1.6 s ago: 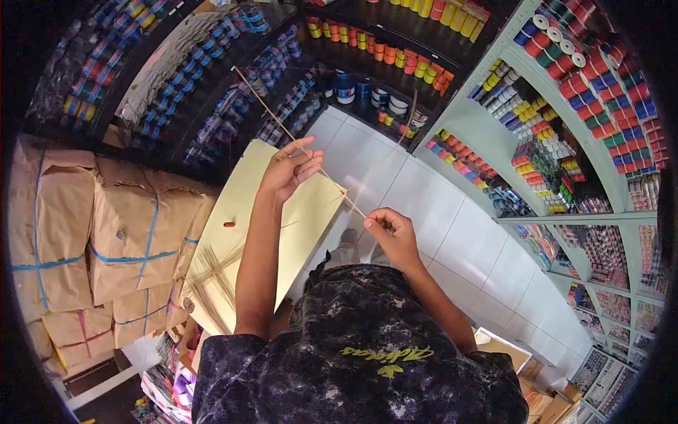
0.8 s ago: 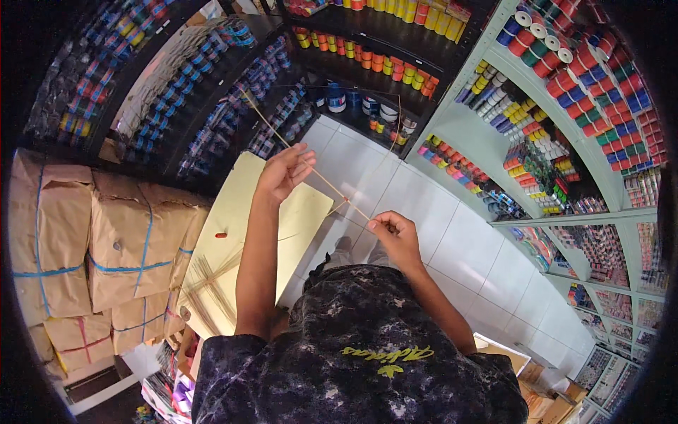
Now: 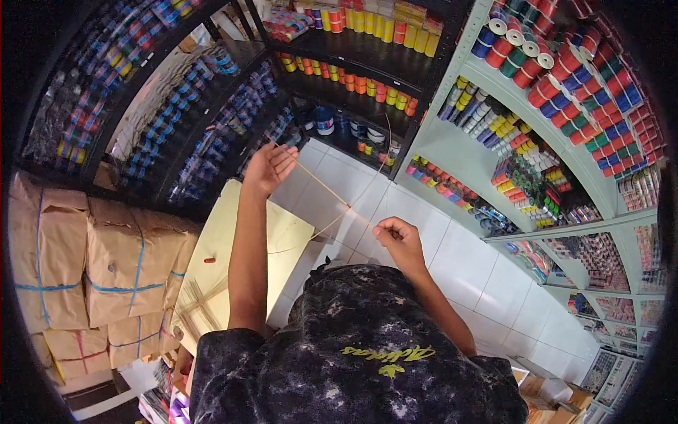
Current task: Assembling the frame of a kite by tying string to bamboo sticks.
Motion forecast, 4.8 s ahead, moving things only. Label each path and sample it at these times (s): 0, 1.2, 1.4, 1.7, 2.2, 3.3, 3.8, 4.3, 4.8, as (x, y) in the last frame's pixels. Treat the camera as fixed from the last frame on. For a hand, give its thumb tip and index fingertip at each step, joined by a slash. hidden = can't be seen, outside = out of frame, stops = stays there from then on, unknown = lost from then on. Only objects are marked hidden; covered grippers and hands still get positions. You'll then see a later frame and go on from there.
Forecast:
bamboo kite frame with string: (349, 206) (339, 226) (331, 226) (322, 225) (319, 227) (331, 231) stops
left hand: (273, 141)/(287, 145) (273, 161)/(281, 162) (263, 162)/(274, 166) (259, 166)/(269, 167) (248, 162)/(266, 172) (288, 185)/(294, 178) (287, 185)/(292, 177) (280, 180)/(287, 177) (270, 177)/(284, 180)
right hand: (376, 231)/(377, 234) (364, 252)/(366, 255) (357, 251)/(359, 253) (346, 250)/(348, 253) (343, 251)/(345, 253) (355, 261)/(354, 262) (354, 260)/(354, 261) stops

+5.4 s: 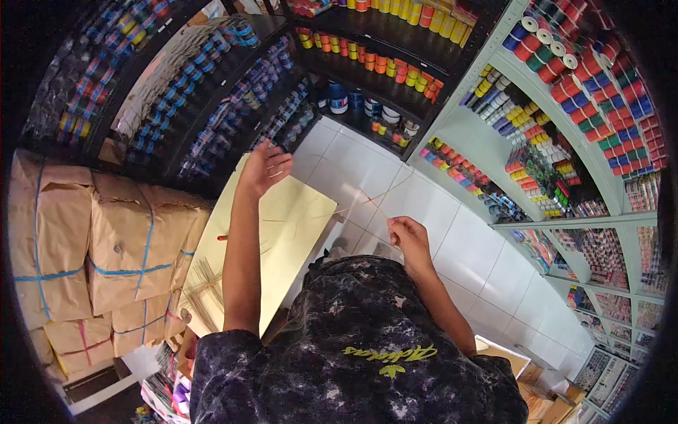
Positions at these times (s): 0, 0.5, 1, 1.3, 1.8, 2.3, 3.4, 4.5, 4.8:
bamboo kite frame with string: (369, 199) (358, 185) (352, 177) (310, 112) (281, 97) (308, 125) (331, 153) (335, 147) (329, 146)
left hand: (268, 143)/(280, 152) (322, 179)/(328, 180) (349, 179)/(357, 176) (307, 115)/(314, 107) (276, 94)/(280, 88) (306, 126)/(309, 120) (326, 157)/(335, 148) (329, 148)/(331, 145) (328, 146)/(328, 144)
right hand: (391, 225)/(388, 226) (387, 213)/(387, 214) (387, 195)/(385, 188) (385, 194)/(384, 173) (333, 240)/(329, 233) (339, 237)/(334, 228) (327, 192)/(306, 191) (367, 222)/(363, 207) (355, 223)/(364, 205)

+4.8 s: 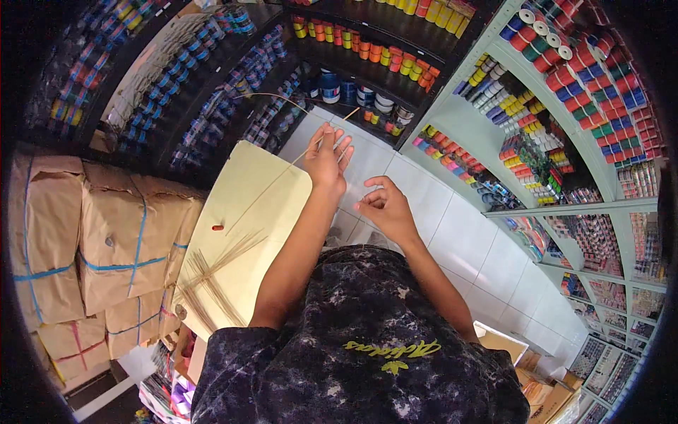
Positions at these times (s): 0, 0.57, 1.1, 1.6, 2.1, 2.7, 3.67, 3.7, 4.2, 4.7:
bamboo kite frame with string: (329, 128) (328, 130) (323, 132) (320, 131) (310, 128) (342, 118) (321, 117) (321, 117) (314, 118) (313, 119)
left hand: (329, 129)/(328, 127) (327, 130)/(324, 126) (325, 131)/(323, 127) (320, 130)/(320, 126) (310, 125)/(309, 121) (345, 118)/(343, 113) (324, 116)/(323, 112) (324, 116)/(323, 112) (318, 116)/(316, 112) (316, 117)/(314, 112)
right hand: (357, 206)/(365, 187) (368, 202)/(370, 190) (388, 194)/(384, 185) (410, 192)/(402, 180) (442, 188)/(433, 179) (366, 188)/(354, 172) (366, 215)/(365, 215) (366, 216)/(365, 216) (374, 239)/(374, 239) (374, 224)/(373, 224)

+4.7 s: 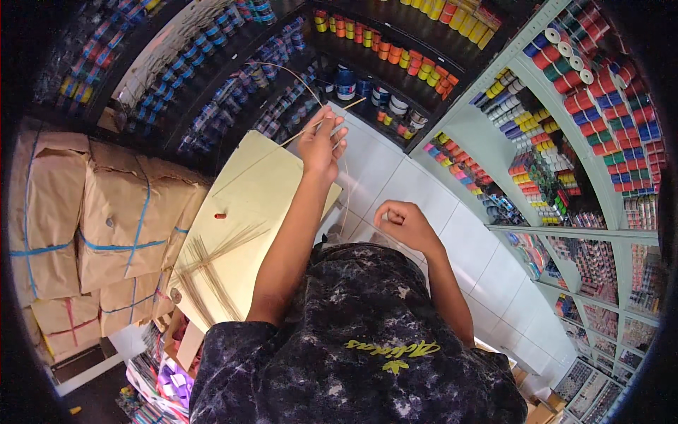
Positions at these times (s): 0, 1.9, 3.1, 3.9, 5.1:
bamboo kite frame with string: (326, 117) (342, 130) (340, 127) (331, 126) (322, 129)
left hand: (330, 115)/(328, 109) (340, 127)/(342, 125) (342, 126)/(339, 121) (334, 126)/(332, 120) (324, 126)/(323, 120)
right hand: (378, 229)/(377, 229) (327, 183)/(320, 169) (358, 181)/(361, 162) (388, 177)/(388, 164) (452, 181)/(450, 171)

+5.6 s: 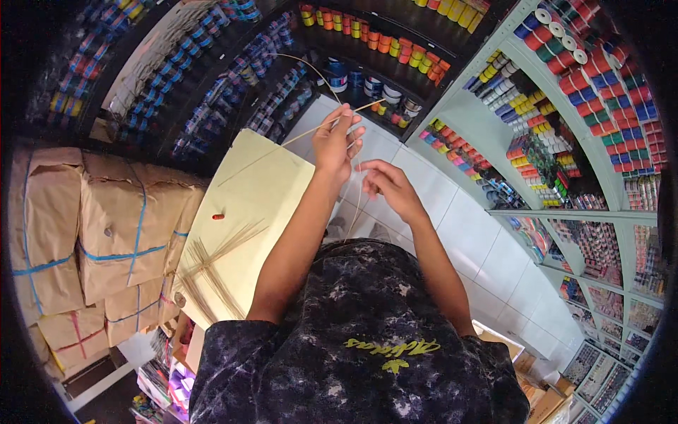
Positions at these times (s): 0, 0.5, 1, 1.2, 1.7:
bamboo kite frame with string: (344, 114) (344, 109) stops
left hand: (349, 114)/(346, 108) (348, 107)/(345, 103) stops
right hand: (370, 179)/(358, 175) (374, 214)/(376, 216) (388, 207)/(389, 206) stops

